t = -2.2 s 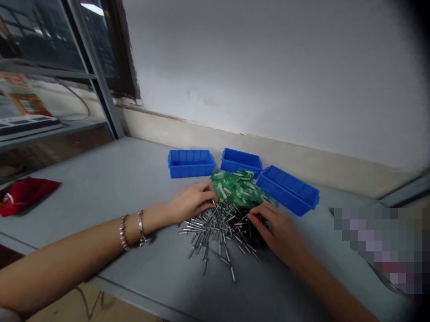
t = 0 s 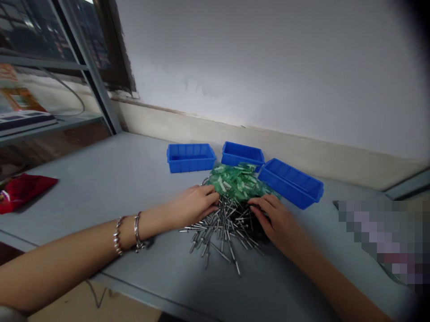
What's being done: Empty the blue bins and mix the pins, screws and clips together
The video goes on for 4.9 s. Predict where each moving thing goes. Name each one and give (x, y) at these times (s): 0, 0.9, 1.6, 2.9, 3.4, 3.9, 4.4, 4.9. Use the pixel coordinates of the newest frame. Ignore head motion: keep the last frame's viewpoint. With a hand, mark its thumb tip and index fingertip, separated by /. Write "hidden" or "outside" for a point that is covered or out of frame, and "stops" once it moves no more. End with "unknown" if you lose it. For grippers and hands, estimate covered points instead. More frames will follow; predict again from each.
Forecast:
left hand: (219, 208)/(215, 206) (219, 205)/(214, 203) (221, 208)/(222, 204) (209, 208)/(221, 204) (212, 214)/(223, 215) (209, 216)/(220, 218) (212, 217)/(220, 220) (221, 228)/(222, 221)
right hand: (253, 207)/(247, 205) (254, 206)/(249, 204) (251, 209)/(246, 206) (251, 210)/(245, 207) (249, 216)/(244, 207) (247, 219)/(242, 217) stops

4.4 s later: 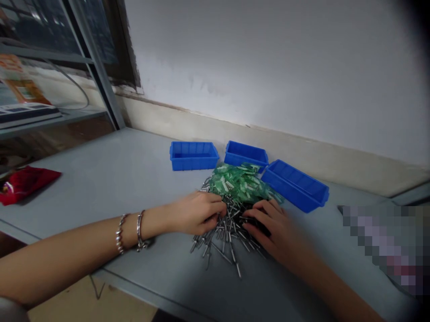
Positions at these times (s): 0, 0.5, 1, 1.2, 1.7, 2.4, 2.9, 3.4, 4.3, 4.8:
left hand: (214, 218)/(222, 220) (223, 229)/(224, 221) (223, 221)/(223, 219) (222, 221)/(222, 220) (222, 220)/(223, 219) (221, 221)/(222, 220) (221, 220)/(221, 219) (222, 220)/(223, 218) (222, 220)/(228, 214) (222, 220)/(228, 214)
right hand: (247, 223)/(243, 218) (248, 221)/(241, 218) (230, 257)/(224, 234) (217, 268)/(215, 257) (242, 241)/(228, 238) (245, 230)/(238, 224) (234, 231)/(231, 211) (237, 227)/(239, 210) (248, 217)/(240, 211) (248, 217)/(240, 213)

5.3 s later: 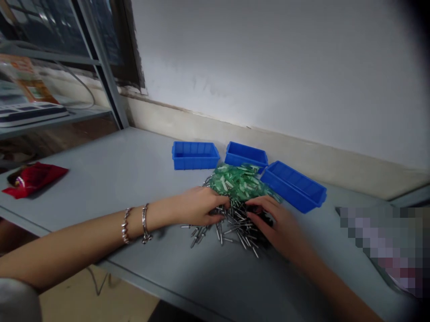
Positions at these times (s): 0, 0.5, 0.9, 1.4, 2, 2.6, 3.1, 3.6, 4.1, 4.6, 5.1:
left hand: (223, 218)/(226, 211) (237, 209)/(239, 209) (233, 212)/(238, 210) (235, 214)/(240, 212) (239, 228)/(244, 223) (245, 231)/(246, 223) (243, 220)/(240, 218) (240, 221)/(241, 216) (241, 215)/(244, 210) (232, 201)/(238, 196) (241, 224)/(244, 219)
right hand: (251, 211)/(246, 204) (262, 213)/(258, 213) (258, 217)/(257, 220) (250, 213)/(245, 211) (272, 249)/(268, 247) (264, 227)/(264, 229) (249, 221)/(247, 218) (257, 208)/(256, 213) (302, 186)/(301, 186) (298, 188)/(295, 190) (253, 229)/(255, 222)

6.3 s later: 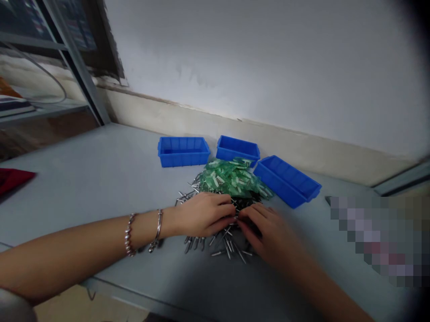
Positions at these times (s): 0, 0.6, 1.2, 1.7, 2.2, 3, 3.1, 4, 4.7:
blue plastic bin: (183, 151) (183, 151) (183, 151) (184, 150) (182, 155) (182, 157) (181, 157) (182, 161) (182, 161)
silver metal pin: (236, 217) (237, 212) hidden hidden hidden hidden hidden (179, 160) (179, 160)
left hand: (234, 221)/(230, 219) (235, 212)/(231, 213) (188, 144)/(184, 147) (192, 154)/(186, 157) (197, 159)/(187, 164) (199, 162)/(189, 167) (200, 162)/(191, 163) (234, 236)/(230, 231) (236, 229)/(231, 222)
right hand: (242, 220)/(239, 223) (245, 214)/(242, 218) (244, 215)/(239, 220) (254, 204)/(250, 202) (278, 192)/(284, 184) (291, 197)/(284, 190) (285, 193)/(287, 185) (245, 230)/(242, 236) (247, 214)/(243, 222)

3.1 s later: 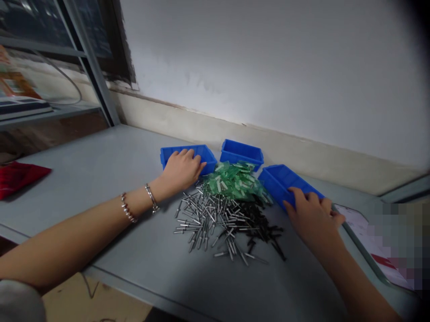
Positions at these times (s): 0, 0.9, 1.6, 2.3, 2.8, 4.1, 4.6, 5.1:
left hand: (205, 164)/(196, 165) (237, 238)/(233, 233) (239, 231)/(235, 224) (237, 227)/(231, 228) (240, 222)/(231, 223) (234, 223)/(233, 218) (233, 221)/(233, 218) (231, 220)/(233, 218)
right hand: (288, 198)/(290, 191) (248, 232)/(245, 238) (250, 217)/(246, 225) (241, 225)/(243, 227) (246, 218)/(244, 221) (307, 203)/(301, 202) (246, 231)/(244, 227) (247, 227)/(245, 231)

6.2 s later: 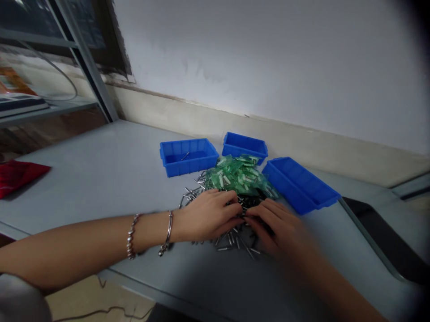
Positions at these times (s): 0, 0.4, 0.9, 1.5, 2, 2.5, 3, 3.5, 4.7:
left hand: (243, 220)/(237, 216) (242, 215)/(241, 212) (202, 155)/(209, 144) (194, 156)/(196, 156) (235, 205)/(227, 210) (240, 231)/(234, 228) (239, 230)/(232, 228) (242, 225)/(236, 220) (242, 219)/(237, 212)
right hand: (251, 216)/(247, 221) (251, 213)/(247, 214) (250, 214)/(244, 208) (246, 224)/(240, 225) (250, 227)/(239, 222) (262, 240)/(252, 233) (260, 231)/(249, 232) (258, 220)/(245, 218) (267, 207)/(265, 210)

